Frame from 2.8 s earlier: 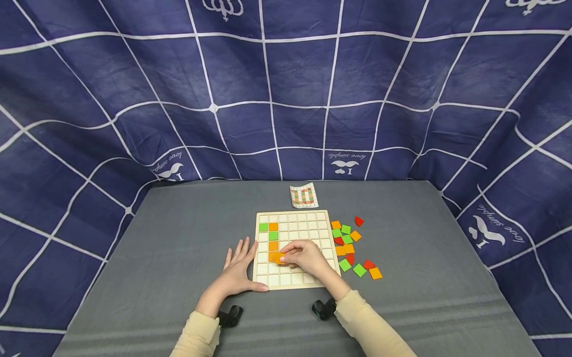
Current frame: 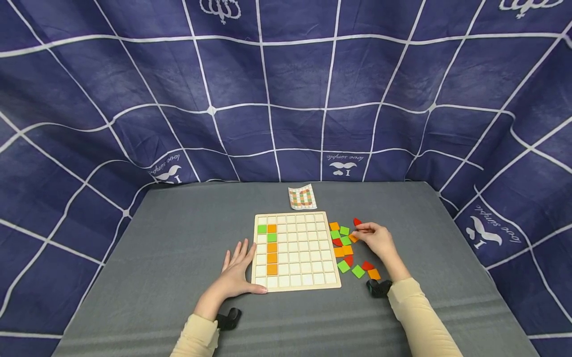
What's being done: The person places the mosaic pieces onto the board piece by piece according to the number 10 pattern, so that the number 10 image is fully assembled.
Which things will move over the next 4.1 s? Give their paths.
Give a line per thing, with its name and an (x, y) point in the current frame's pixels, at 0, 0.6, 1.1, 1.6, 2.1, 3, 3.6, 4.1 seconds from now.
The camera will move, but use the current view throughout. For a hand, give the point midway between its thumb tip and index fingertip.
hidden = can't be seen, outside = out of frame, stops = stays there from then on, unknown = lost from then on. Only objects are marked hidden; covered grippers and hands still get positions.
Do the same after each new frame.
orange square tile: (354, 237) (354, 237) (355, 237) (355, 234) (322, 237) (262, 266) stops
right hand: (354, 233) (354, 240) (356, 242) (356, 236) (322, 237) (258, 268) (258, 271) (264, 261)

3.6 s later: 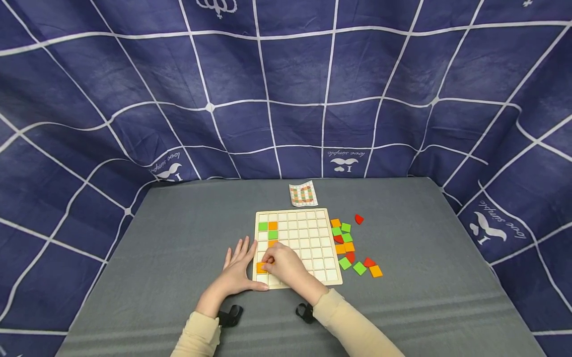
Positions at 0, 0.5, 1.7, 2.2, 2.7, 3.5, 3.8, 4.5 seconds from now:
green square tile: (346, 227) (346, 227) (346, 227) (346, 227) (348, 227) (299, 248) (288, 258) (285, 266)
right hand: (259, 269) (264, 259) (345, 225) (344, 229) (345, 228) (296, 250) (284, 260) (279, 268)

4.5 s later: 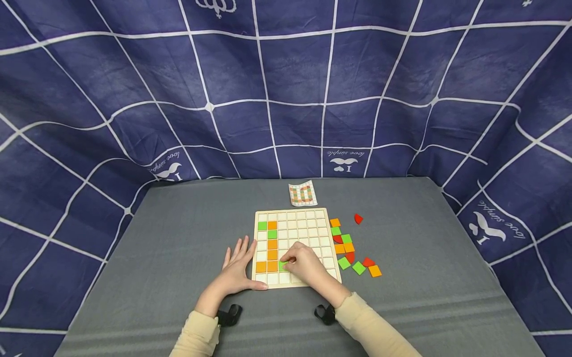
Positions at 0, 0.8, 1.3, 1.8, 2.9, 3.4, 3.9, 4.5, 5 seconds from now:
red quarter-circle tile: (358, 218) (358, 218) (359, 217) (359, 217) (345, 213) (311, 217) (292, 223) stops
right hand: (278, 268) (312, 231) (335, 218) (355, 216) (340, 216) (309, 216) (291, 222) stops

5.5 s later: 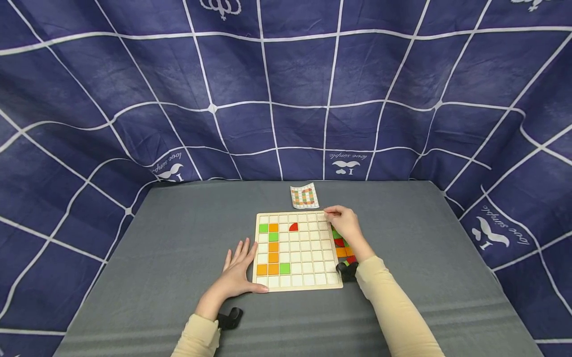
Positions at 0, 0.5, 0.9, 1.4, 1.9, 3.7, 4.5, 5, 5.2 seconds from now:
orange square tile: (336, 226) (336, 226) (336, 225) (337, 225) (338, 226) (320, 221) (307, 227) (298, 236) (296, 236)
right hand: (323, 214) (337, 220) (334, 225) (333, 228) (336, 228) (313, 224) (301, 229) (293, 238) (292, 239)

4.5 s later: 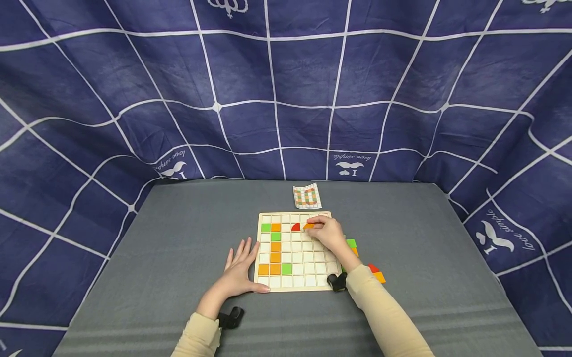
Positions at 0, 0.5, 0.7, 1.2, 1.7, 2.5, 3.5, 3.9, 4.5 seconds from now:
orange square tile: (309, 227) (300, 236) stops
right hand: (303, 229) (296, 239) (295, 240) (293, 239) (294, 238) (334, 229) (339, 242) (341, 242) (342, 232)

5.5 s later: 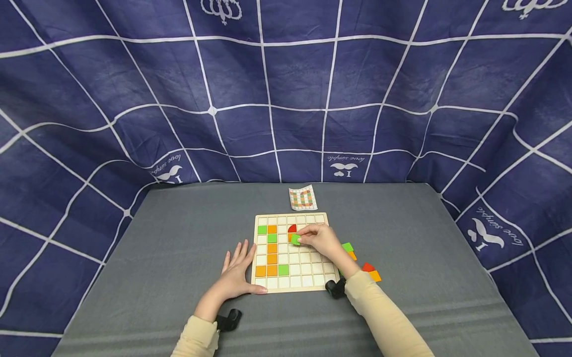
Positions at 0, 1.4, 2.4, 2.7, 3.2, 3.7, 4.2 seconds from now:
right hand: (293, 240) (291, 249) (337, 229) (346, 236) (345, 247) stops

